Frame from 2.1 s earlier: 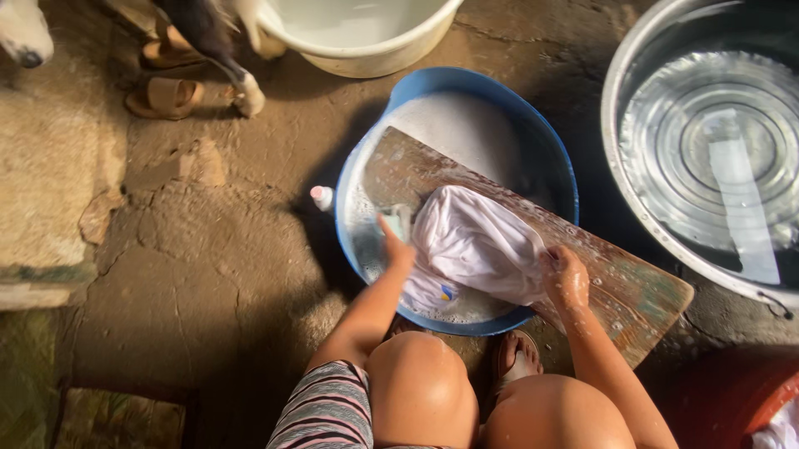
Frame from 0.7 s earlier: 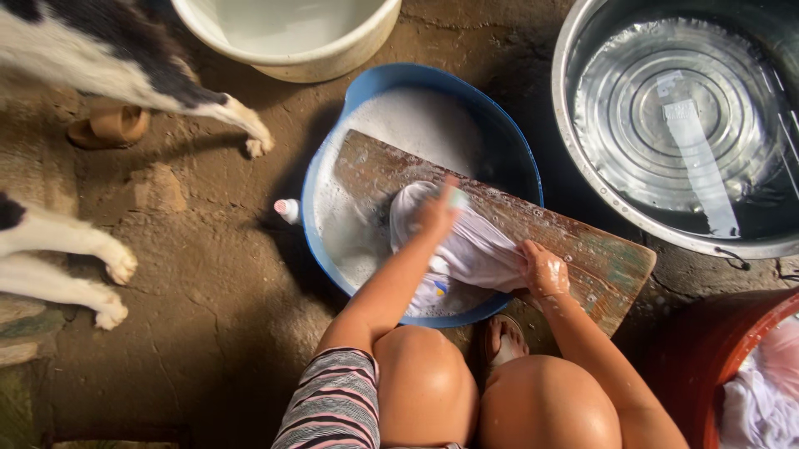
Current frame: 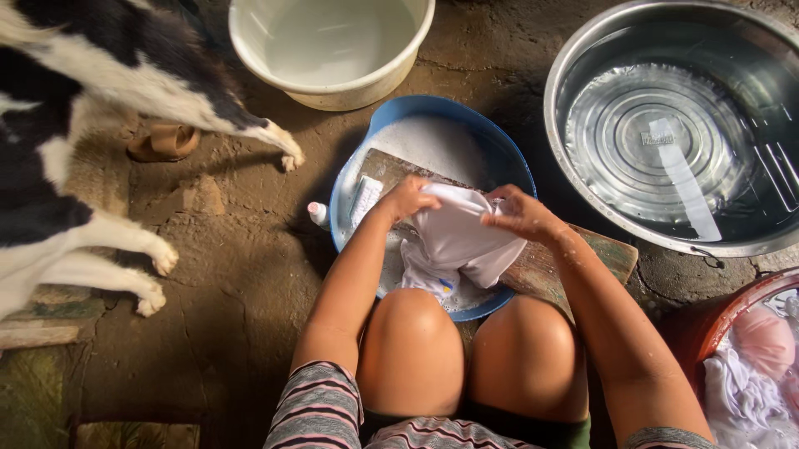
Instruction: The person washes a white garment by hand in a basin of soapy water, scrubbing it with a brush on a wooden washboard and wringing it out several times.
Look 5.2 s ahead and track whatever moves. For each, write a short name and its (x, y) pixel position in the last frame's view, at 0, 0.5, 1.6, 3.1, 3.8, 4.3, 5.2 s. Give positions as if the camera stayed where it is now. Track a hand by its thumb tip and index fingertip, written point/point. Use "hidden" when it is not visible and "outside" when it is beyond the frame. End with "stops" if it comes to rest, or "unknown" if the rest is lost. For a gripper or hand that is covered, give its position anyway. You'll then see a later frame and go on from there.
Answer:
white garment: (457, 237) (459, 188) (467, 229) (459, 238) (444, 217) (472, 197) (467, 217)
left hand: (436, 202)/(437, 196) (400, 175)/(405, 173) (465, 212)/(467, 201) (497, 158)/(488, 142) (429, 109)/(437, 128) (456, 211)/(455, 198) (457, 142)/(444, 136)
right hand: (486, 215)/(491, 196) (526, 120)/(505, 126) (469, 199)/(478, 180) (480, 159)/(456, 168) (443, 221)/(439, 212) (544, 130)/(508, 138) (461, 161)/(457, 164)

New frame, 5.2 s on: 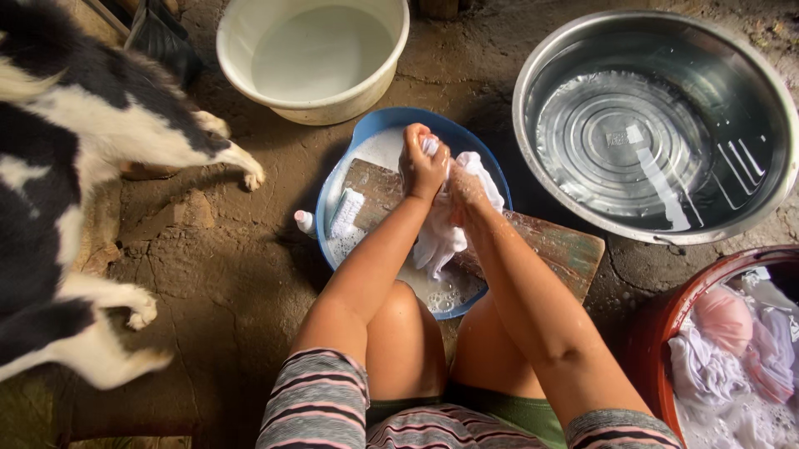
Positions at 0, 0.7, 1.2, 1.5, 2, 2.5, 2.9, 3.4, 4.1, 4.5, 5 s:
white garment: (452, 210) (460, 181) (470, 167) (454, 189) (436, 200) (429, 194) (459, 173) (449, 212) (452, 180) (453, 207) (451, 188)
left hand: (440, 138)/(428, 133) (441, 183)/(439, 178) (444, 172)/(450, 158) (468, 160)/(463, 144) (467, 154)/(460, 156) (416, 120)/(417, 129) (415, 169)/(422, 164) (449, 129)/(439, 141) (415, 156)/(417, 165) (448, 139)/(440, 164) (407, 127)/(419, 143)
right hand: (445, 158)/(441, 162) (505, 132)/(487, 128) (537, 121)/(511, 119) (472, 145)/(454, 153) (455, 146)/(448, 150) (428, 182)/(421, 189) (511, 117)/(489, 114) (432, 161)/(428, 160) (474, 139)/(462, 134) (465, 144)/(445, 165) (489, 139)/(466, 142)

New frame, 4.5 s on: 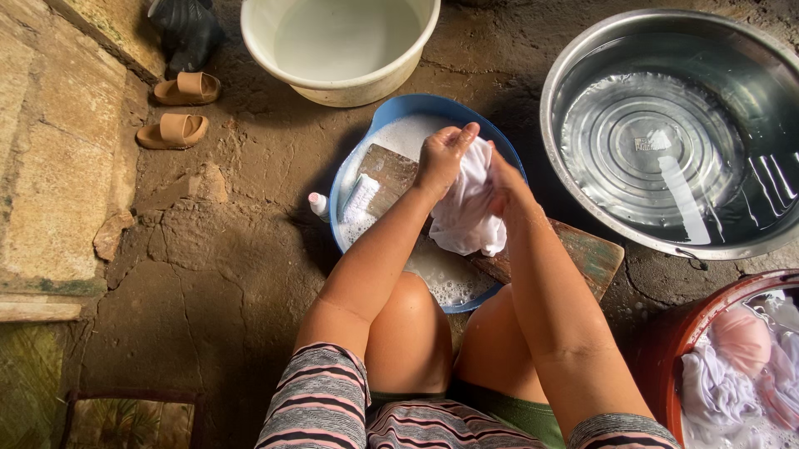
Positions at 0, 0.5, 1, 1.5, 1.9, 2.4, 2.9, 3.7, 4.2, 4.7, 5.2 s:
white garment: (469, 202) (470, 182) (465, 206) (474, 185) (449, 202) (460, 188) (454, 204) (435, 191) (430, 196) (453, 218) (456, 243)
left hand: (471, 132)/(461, 158) (432, 116)/(442, 134) (467, 119)/(453, 130) (478, 145)/(473, 122) (399, 106)/(413, 139) (423, 156)/(427, 139) (452, 119)/(446, 135) (394, 107)/(396, 127) (516, 177)/(495, 168) (473, 128)/(457, 143) (444, 222)/(431, 198)
right hand: (489, 139)/(466, 158) (514, 136)/(490, 137) (463, 153)/(454, 154) (493, 143)/(481, 144) (458, 182)/(451, 175) (521, 127)/(513, 136) (458, 171)/(457, 174) (481, 186)/(474, 168) (478, 140)/(467, 146) (456, 153)/(446, 158) (472, 220)/(479, 221)

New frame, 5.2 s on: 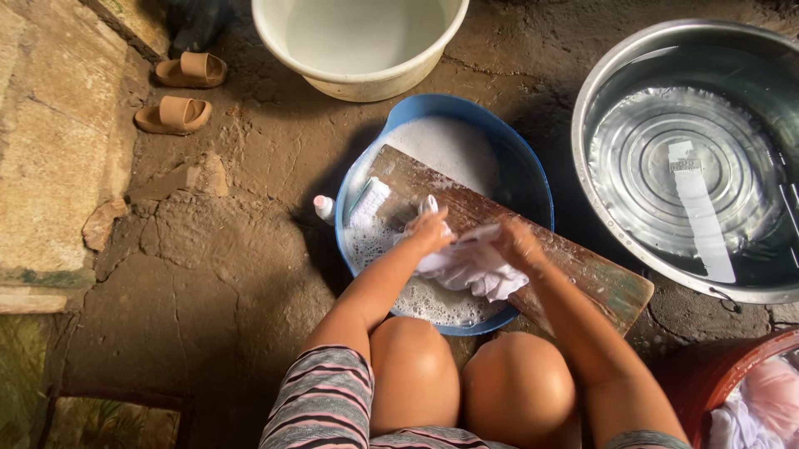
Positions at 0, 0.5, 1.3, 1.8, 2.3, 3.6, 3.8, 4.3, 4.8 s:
white garment: (469, 259) (461, 256) (470, 244) (455, 246) (466, 257) (463, 248) (439, 237) (454, 243) (459, 257)
green scrub brush with white bristles: (368, 202) (368, 202) (437, 198) (496, 205) (470, 197) (440, 197) (499, 240) (417, 187) (381, 201)
left hand: (457, 236)/(444, 208) (448, 200)/(434, 201) (434, 221)/(425, 194) (501, 229)/(488, 204) (476, 215)/(463, 198) (441, 215)/(425, 183) (465, 233)/(459, 200) (425, 205)/(402, 198) (464, 226)/(469, 212)
right hand: (489, 237)/(496, 237) (508, 253)/(512, 253) (505, 238)/(510, 231) (514, 238)/(516, 234) (510, 240)/(524, 230) (511, 250)/(510, 243) (508, 251)/(509, 241) (481, 235)/(481, 222) (473, 233)/(471, 228)

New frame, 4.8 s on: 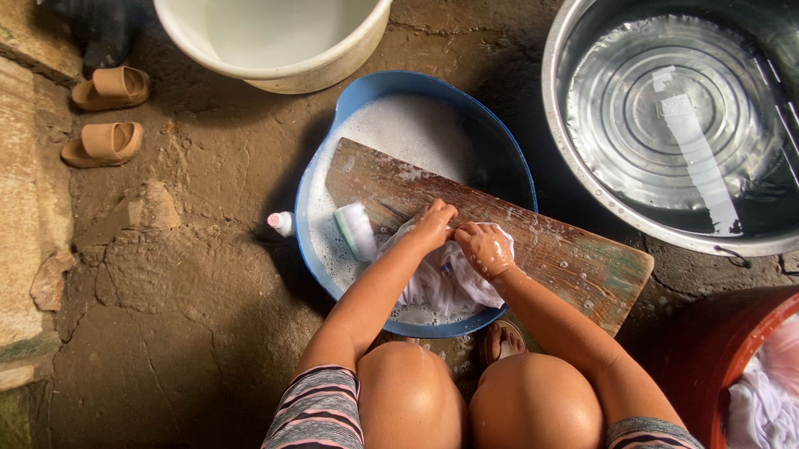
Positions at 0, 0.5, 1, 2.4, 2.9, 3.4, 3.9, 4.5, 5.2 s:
white garment: (452, 268) (440, 265) (430, 250) (422, 242) (440, 249) (446, 251) (430, 249) (437, 257) (424, 240)
green scrub brush with white bristles: (356, 231) (356, 231) (356, 231) (485, 251) (461, 231) (422, 205) (364, 204) (350, 247) (350, 247)
left hand: (453, 230)/(456, 213) (437, 222)/(433, 224) (382, 203)/(359, 198) (433, 225)/(427, 189) (463, 252)/(461, 213) (431, 223)/(422, 189) (372, 204)/(338, 187) (421, 266)/(397, 231) (453, 202)/(441, 203)
right hand: (463, 242)/(460, 236) (453, 255)/(450, 248) (486, 242)/(488, 234) (502, 254)/(503, 240) (502, 249)/(506, 243) (502, 249)/(507, 241) (494, 245)/(489, 225) (431, 213)/(429, 217) (445, 203)/(424, 206)

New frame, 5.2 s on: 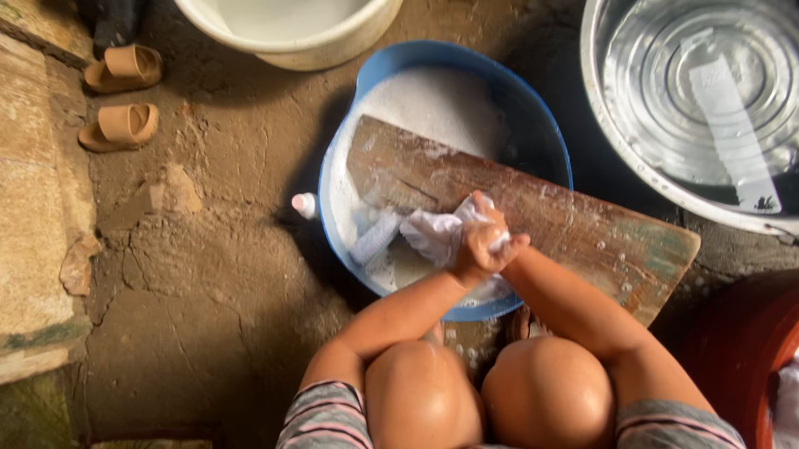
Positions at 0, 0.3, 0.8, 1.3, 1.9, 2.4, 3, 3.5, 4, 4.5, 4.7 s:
white garment: (449, 233) (462, 236) (453, 235) (463, 247) (462, 244) (488, 229) (496, 231) (501, 242) (507, 231) (473, 258) (458, 283)
left hand: (479, 194)/(467, 195) (447, 205)/(437, 196) (485, 213)/(469, 204) (486, 216)/(475, 196) (439, 174)/(445, 207) (397, 168)/(394, 168) (452, 187)/(455, 186) (506, 218)/(499, 214) (475, 183)/(477, 185) (470, 235)/(479, 228) (430, 271)/(424, 255)
right hand: (471, 195)/(449, 199) (477, 212)/(468, 218) (439, 239)/(445, 221) (488, 193)/(455, 201) (437, 246)/(434, 232) (542, 221)/(547, 233) (529, 237)/(527, 239) (517, 210)/(522, 210) (547, 199)/(533, 198) (513, 240)/(504, 242) (464, 273)/(469, 267)

